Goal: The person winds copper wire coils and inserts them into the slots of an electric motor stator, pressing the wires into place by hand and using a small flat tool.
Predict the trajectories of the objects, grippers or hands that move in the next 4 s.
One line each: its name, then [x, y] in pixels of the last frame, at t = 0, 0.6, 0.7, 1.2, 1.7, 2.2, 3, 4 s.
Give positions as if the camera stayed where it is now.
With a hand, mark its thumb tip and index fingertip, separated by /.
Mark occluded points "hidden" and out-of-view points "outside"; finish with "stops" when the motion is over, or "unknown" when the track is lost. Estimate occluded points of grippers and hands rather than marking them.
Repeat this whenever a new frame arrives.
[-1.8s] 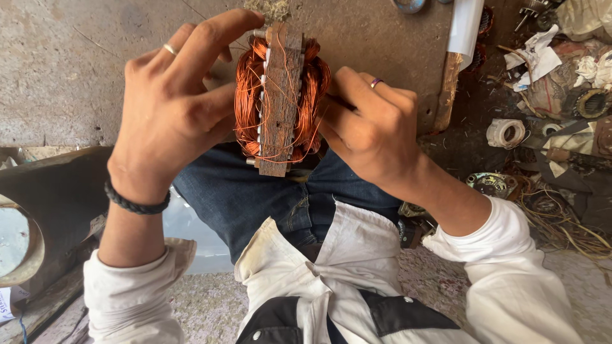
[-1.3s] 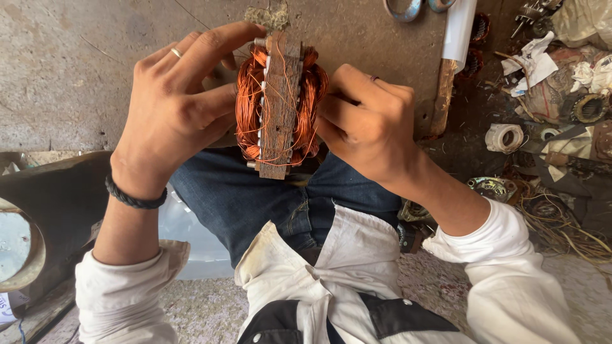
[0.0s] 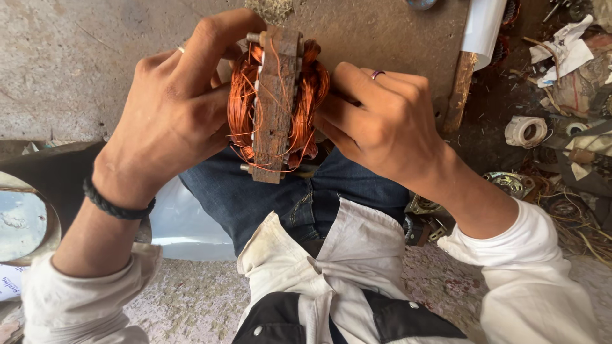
motor stator with copper coils: [276, 105] [269, 105] [262, 102] [289, 116] [283, 100] [289, 111] [298, 114] [289, 100]
left hand: [248, 99]/[248, 90] [248, 98]/[241, 92] [251, 100]/[243, 87] [255, 89]/[255, 87] [256, 102]/[262, 80] [251, 97]/[251, 84] [250, 97]/[266, 76] [230, 105]/[245, 106]
right hand: [317, 111]/[329, 107] [317, 106]/[321, 103] [314, 109]/[317, 98] [324, 112]/[335, 117] [322, 107]/[322, 106] [330, 121]/[338, 123] [329, 115]/[333, 108] [356, 99]/[364, 96]

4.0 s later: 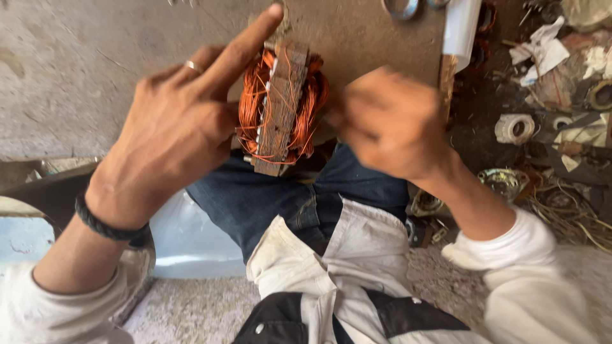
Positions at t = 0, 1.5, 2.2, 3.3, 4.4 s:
motor stator with copper coils: [281, 107] [289, 109] [287, 106] [287, 106] [294, 104]
left hand: [226, 115]/[240, 115] [291, 170]/[267, 116] [291, 159]/[266, 113] [295, 154]/[269, 105] [292, 157]/[268, 104]
right hand: [344, 103]/[352, 99] [390, 113]/[396, 102] [394, 108]/[383, 104] [316, 113]/[321, 112] [324, 113]/[328, 110]

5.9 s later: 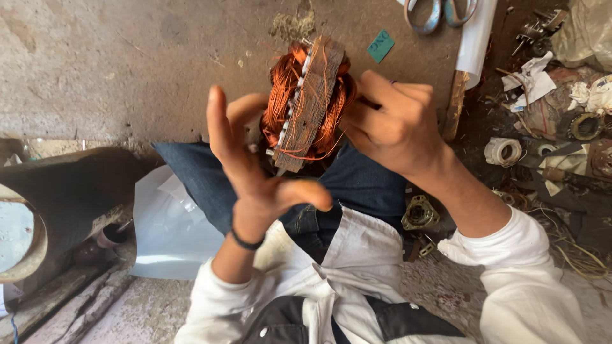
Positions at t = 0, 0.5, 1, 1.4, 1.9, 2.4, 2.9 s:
motor stator with copper coils: [308, 103] [287, 75] [276, 74] [280, 68] [305, 66] [340, 46] [335, 53]
left hand: [332, 192]/[226, 72] [265, 131]/[206, 48] [239, 113]/[210, 28] [252, 106]/[219, 32] [299, 65]/[268, 7] [377, 44]/[340, 24] [370, 47]/[339, 35]
right hand: [341, 105]/[347, 109] [315, 103]/[318, 96] [314, 103]/[311, 96] [312, 99]/[308, 87] [351, 125]/[354, 106] [340, 149]/[337, 98] [299, 180]/[316, 123]

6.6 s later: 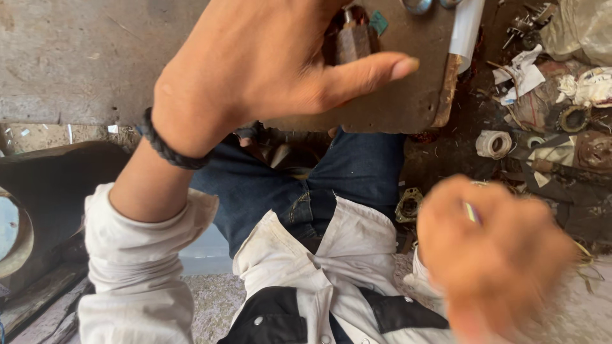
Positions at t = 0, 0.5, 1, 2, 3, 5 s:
motor stator with copper coils: hidden [327, 64] [333, 73] [293, 84] [296, 96] [313, 99]
small green printed card: [379, 22] [382, 6] outside stops
right hand: [442, 202]/[441, 217] [375, 60]/[368, 14] [374, 95]/[375, 65] [345, 98]/[327, 92] [339, 100]/[344, 108] unknown

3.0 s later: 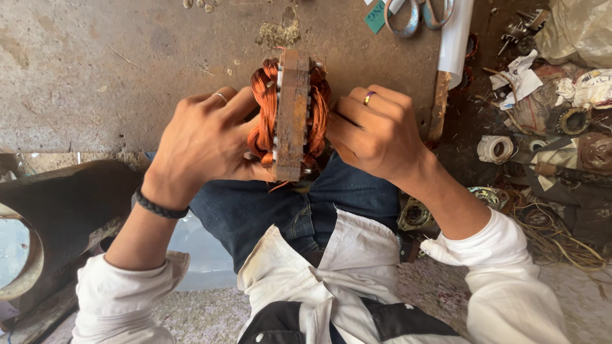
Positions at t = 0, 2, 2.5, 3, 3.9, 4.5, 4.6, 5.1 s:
motor stator with copper coils: [291, 115] [307, 117] [310, 118] [300, 114] [295, 112] stops
left hand: [291, 168]/[274, 114] [286, 167]/[277, 117] [288, 161]/[275, 119] [256, 157]/[254, 108] [278, 118]/[272, 98] [279, 116]/[278, 92] [281, 113]/[278, 90] [271, 108]/[272, 96]

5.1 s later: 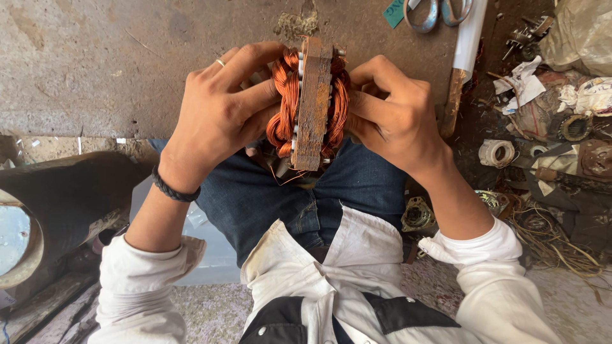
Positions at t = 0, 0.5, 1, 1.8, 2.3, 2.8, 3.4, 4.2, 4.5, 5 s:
motor stator with copper coils: [311, 103] [314, 101] [312, 102] [311, 103] [311, 102] [312, 102] [308, 100] [310, 103] [305, 104] [297, 104]
left hand: [285, 99]/[287, 86] [287, 102]/[291, 85] [306, 105]/[315, 87] [308, 122]/[316, 96] [300, 116]/[313, 96] [288, 114]/[307, 87] [291, 97]/[297, 83] [285, 102]/[295, 89] [270, 105]/[277, 95] [256, 111]/[255, 105]
right hand: [334, 103]/[334, 95] [358, 93]/[354, 103] [348, 126]/[346, 122] [352, 117]/[340, 115] [343, 112]/[341, 110] [342, 106]/[348, 109] [343, 103]/[342, 103] [342, 112]/[353, 116] [339, 109]/[350, 116] [332, 109]/[342, 110]

